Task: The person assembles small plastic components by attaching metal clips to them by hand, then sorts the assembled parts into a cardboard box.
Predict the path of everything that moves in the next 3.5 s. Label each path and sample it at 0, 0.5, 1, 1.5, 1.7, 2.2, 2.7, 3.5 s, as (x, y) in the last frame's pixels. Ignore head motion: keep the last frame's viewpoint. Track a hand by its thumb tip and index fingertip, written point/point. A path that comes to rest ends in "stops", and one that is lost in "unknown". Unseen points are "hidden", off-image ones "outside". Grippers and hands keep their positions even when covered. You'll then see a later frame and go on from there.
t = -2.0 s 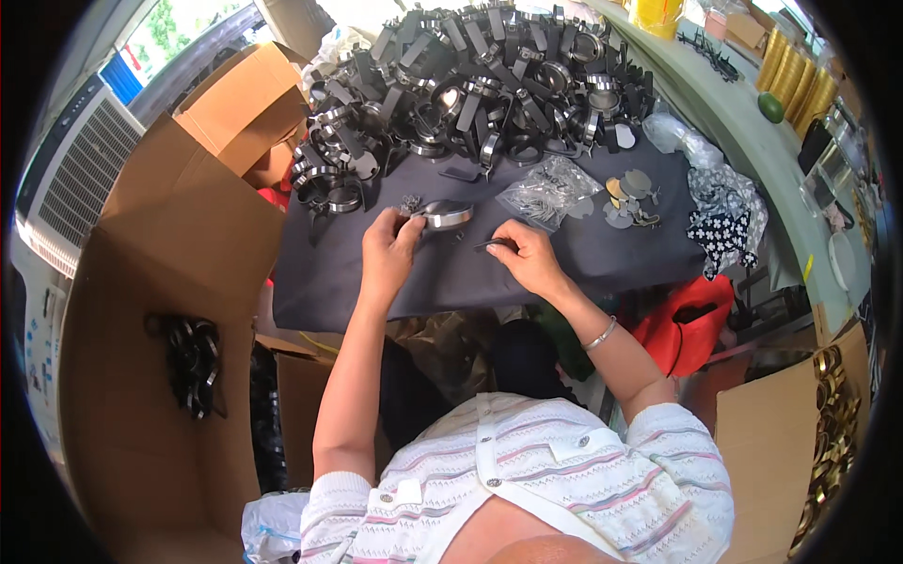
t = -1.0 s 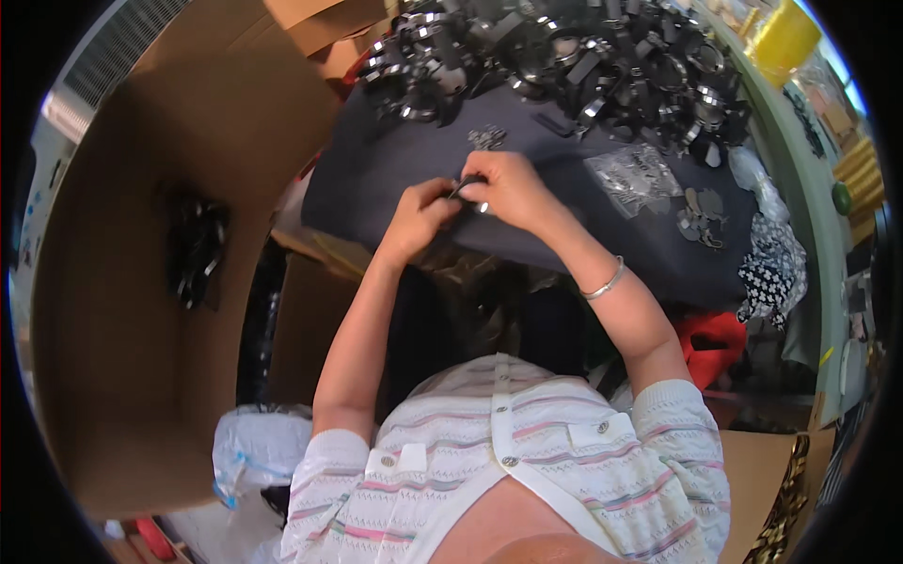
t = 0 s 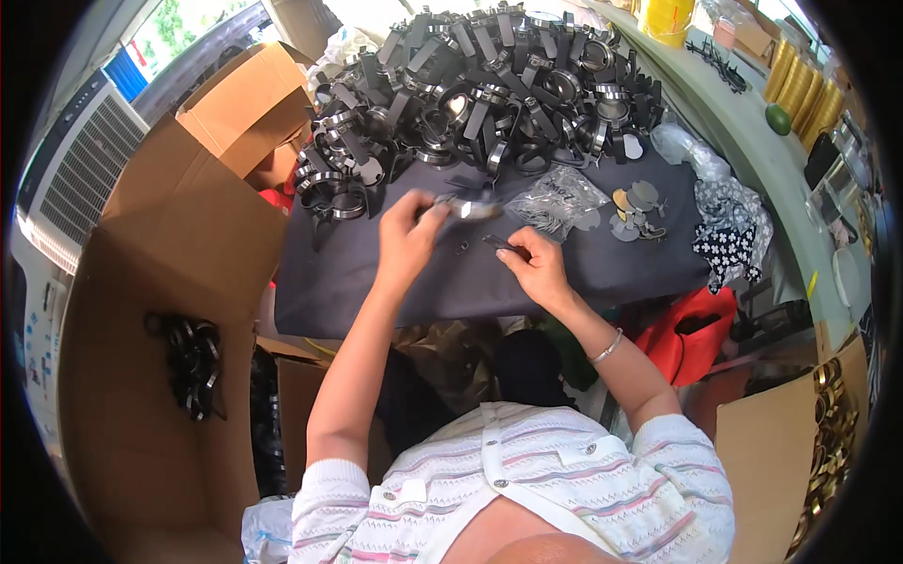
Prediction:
steel ring with black handle: (470, 210) (526, 119) hidden hidden hidden hidden hidden hidden
steel ring with black handle: hidden hidden (193, 412) (200, 399) (198, 380) (355, 260) (381, 270) (378, 274)
small black hand tool: (512, 250) (538, 254) (541, 235) (522, 240) (517, 241) hidden hidden hidden
flat round metal flap: hidden hidden hidden hidden hidden (637, 194) (662, 202) hidden
left hand: (444, 209)/(440, 212) (550, 150)/(547, 139) (216, 342)/(211, 339) (209, 389)/(205, 390) (199, 366)/(203, 365) (339, 278)/(345, 292) (395, 281)/(371, 254) (415, 285)/(380, 254)
right hand: (497, 252)/(509, 248) (519, 250)/(519, 242) (526, 239)/(526, 235) (507, 240)/(510, 240) (509, 241)/(508, 236) (642, 195)/(644, 191) (662, 203)/(668, 201) (410, 250)/(408, 247)

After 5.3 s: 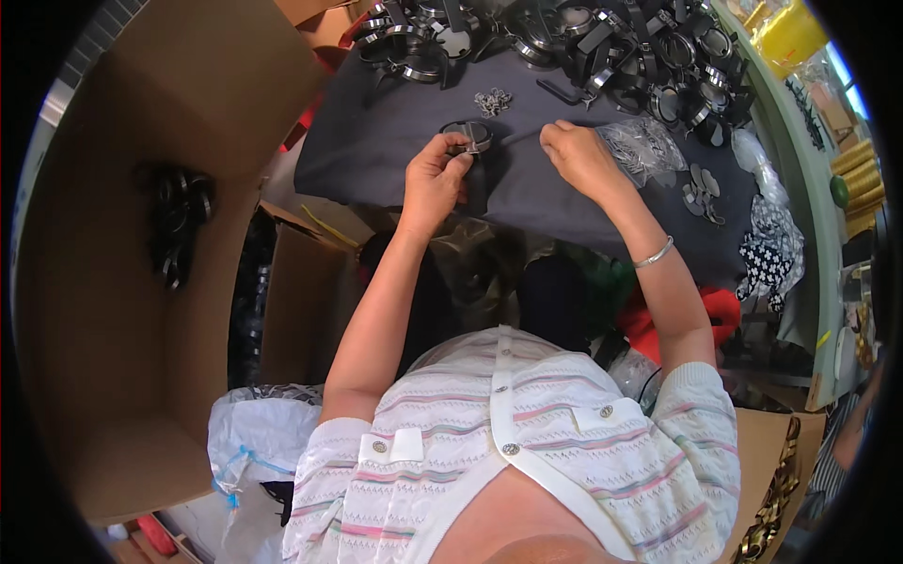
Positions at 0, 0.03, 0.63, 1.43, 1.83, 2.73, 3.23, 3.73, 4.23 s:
small black hand tool: hidden hidden hidden hidden hidden hidden hidden (651, 180) (554, 161)
right hand: (549, 148)/(543, 143) (547, 146)/(542, 141) (481, 153)/(486, 148) (503, 109)/(500, 103) (512, 123)/(513, 118) (647, 184)/(648, 181) (639, 174)/(639, 168) (637, 178)/(637, 177) (528, 167)/(524, 161)

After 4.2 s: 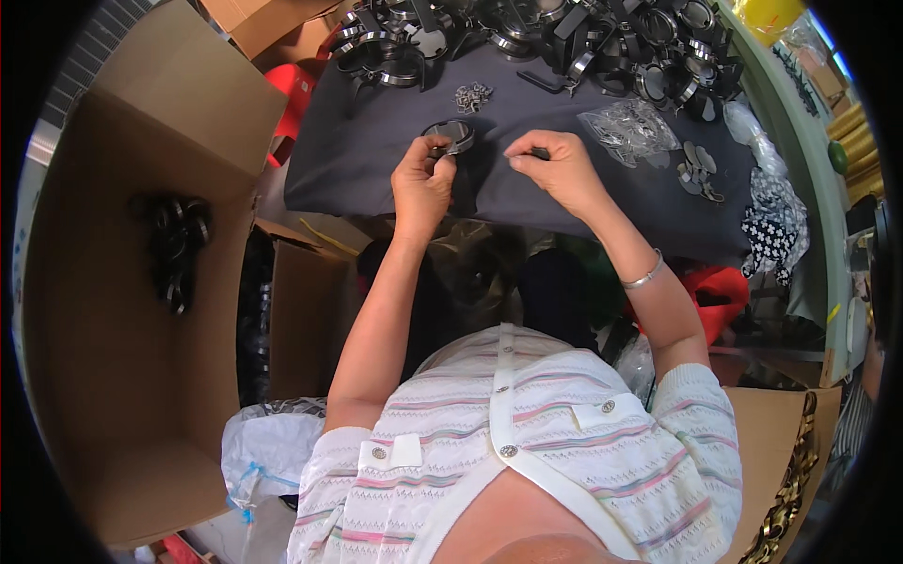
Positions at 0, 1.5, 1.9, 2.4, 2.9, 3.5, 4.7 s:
steel ring with black handle: (447, 138) (440, 143) (443, 146) (447, 143) (433, 143) (437, 154) (610, 28)
small black hand tool: (539, 152) (472, 145) (469, 135) (491, 144) (438, 142) (417, 142) (592, 177)
left hand: (447, 156)/(449, 145) (436, 154)/(440, 145) (432, 159)/(440, 148) (424, 157)/(418, 153) (416, 151)/(415, 155) (419, 170)/(409, 162) (638, 51)/(629, 32)
right hand: (514, 162)/(509, 156) (453, 149)/(448, 128) (445, 164)/(455, 128) (507, 141)/(499, 133) (438, 153)/(432, 141) (420, 158)/(417, 147) (580, 174)/(591, 169)

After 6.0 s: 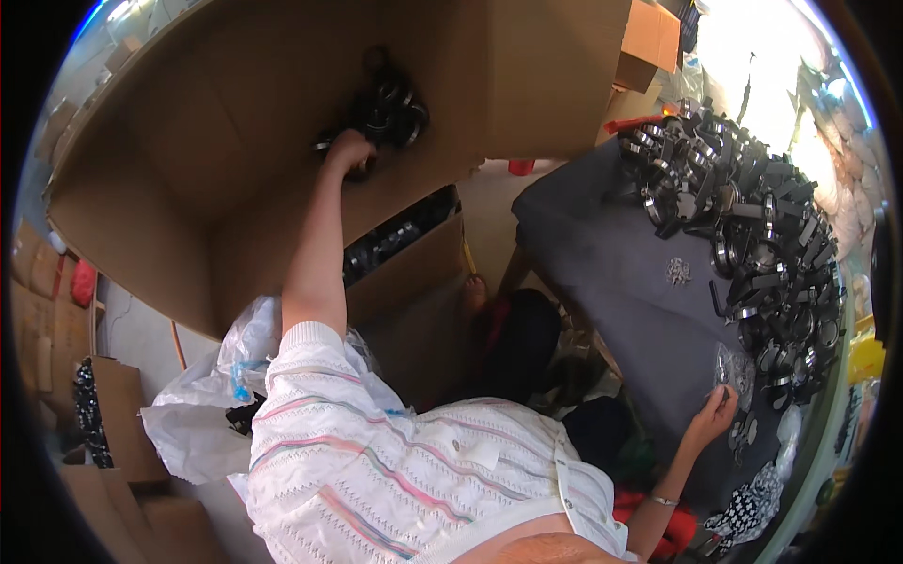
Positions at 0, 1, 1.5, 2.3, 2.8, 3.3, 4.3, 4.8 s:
steel ring with black handle: (353, 158) (657, 297) stops
small black hand tool: (722, 396) (641, 338) hidden hidden hidden hidden hidden hidden
flat round metal flap: hidden hidden (746, 428) (707, 374) (688, 319) (669, 298) stops
left hand: (372, 148)/(368, 150) (643, 316)/(654, 285) (648, 319)/(657, 285) (648, 318)/(660, 286) (646, 322)/(659, 281) (647, 324)/(661, 291) (649, 305)/(656, 299) (649, 305)/(655, 301)
right hand: (719, 388)/(720, 384) (637, 342)/(644, 338) (740, 442)/(747, 430) (713, 383)/(718, 382) (688, 342)/(692, 340) (665, 317)/(668, 311) (658, 318)/(663, 310) (697, 283)/(697, 280)

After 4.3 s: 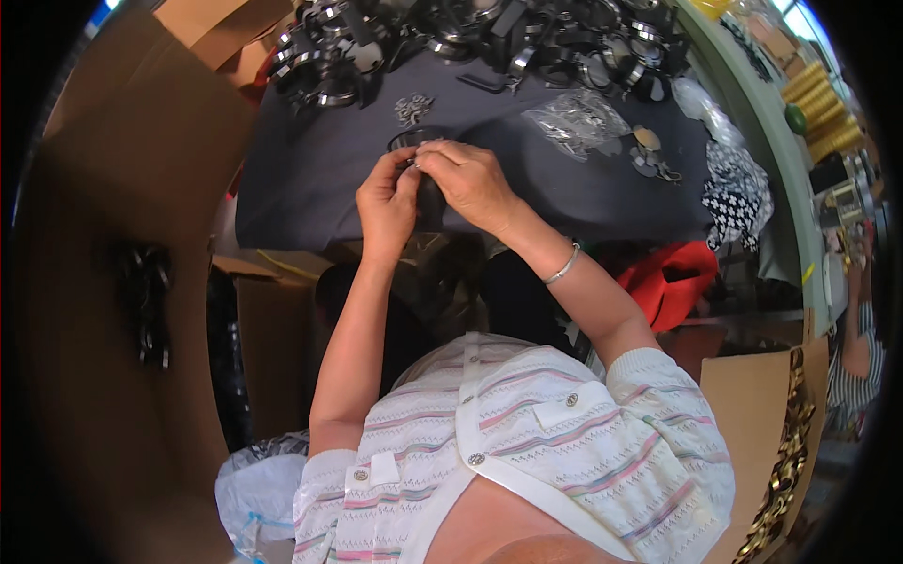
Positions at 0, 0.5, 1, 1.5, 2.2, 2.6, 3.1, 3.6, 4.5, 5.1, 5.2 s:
right hand: (434, 166)/(426, 158) (446, 91)/(445, 88) (453, 87)/(455, 88) (458, 87)/(458, 85) (445, 85)/(447, 84) (439, 96)/(441, 95) (436, 157)/(439, 152) (428, 163)/(434, 158) (571, 145)/(571, 144) (483, 150)/(484, 149) (473, 150)/(474, 148)

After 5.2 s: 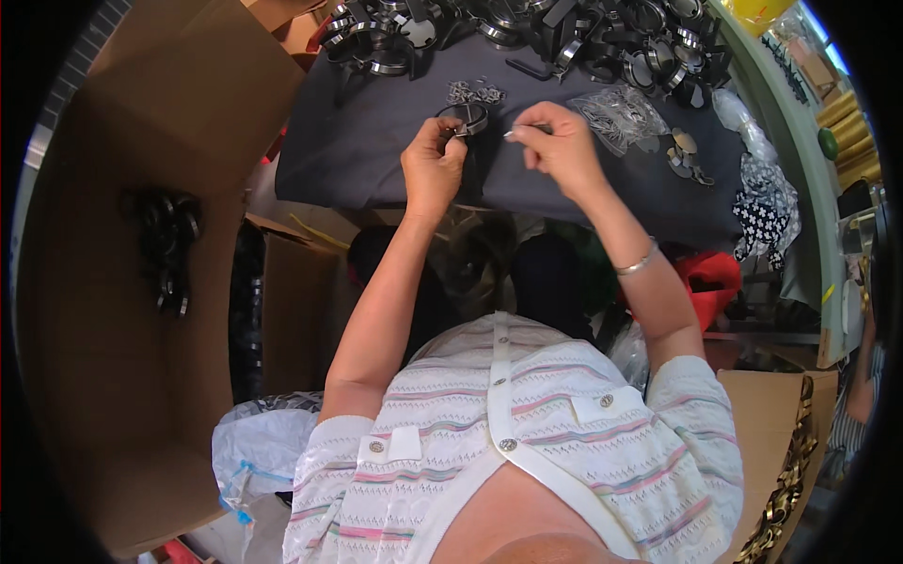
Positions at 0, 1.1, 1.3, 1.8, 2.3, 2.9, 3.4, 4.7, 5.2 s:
steel ring with black handle: (461, 120) (466, 125) (466, 125) (473, 119) (466, 128) (454, 130) (448, 140) hidden hidden
small black hand tool: (542, 128) (495, 131) (496, 120) (502, 124) (509, 129) (453, 138) (430, 132) (594, 150) (587, 146)
left hand: (457, 139)/(458, 128) (457, 139)/(459, 129) (459, 139)/(463, 129) (453, 137)/(446, 127) (439, 137)/(436, 140) (439, 148)/(433, 144) (435, 152)/(423, 145) (299, 125)/(287, 110) (183, 282)/(175, 282)
right hand: (517, 130)/(518, 128) (468, 135)/(477, 131) (473, 138)/(492, 119) (520, 119)/(510, 108) (515, 136)/(503, 120) (456, 145)/(456, 131) (437, 144)/(434, 132) (579, 147)/(582, 139) (578, 142)/(578, 138)

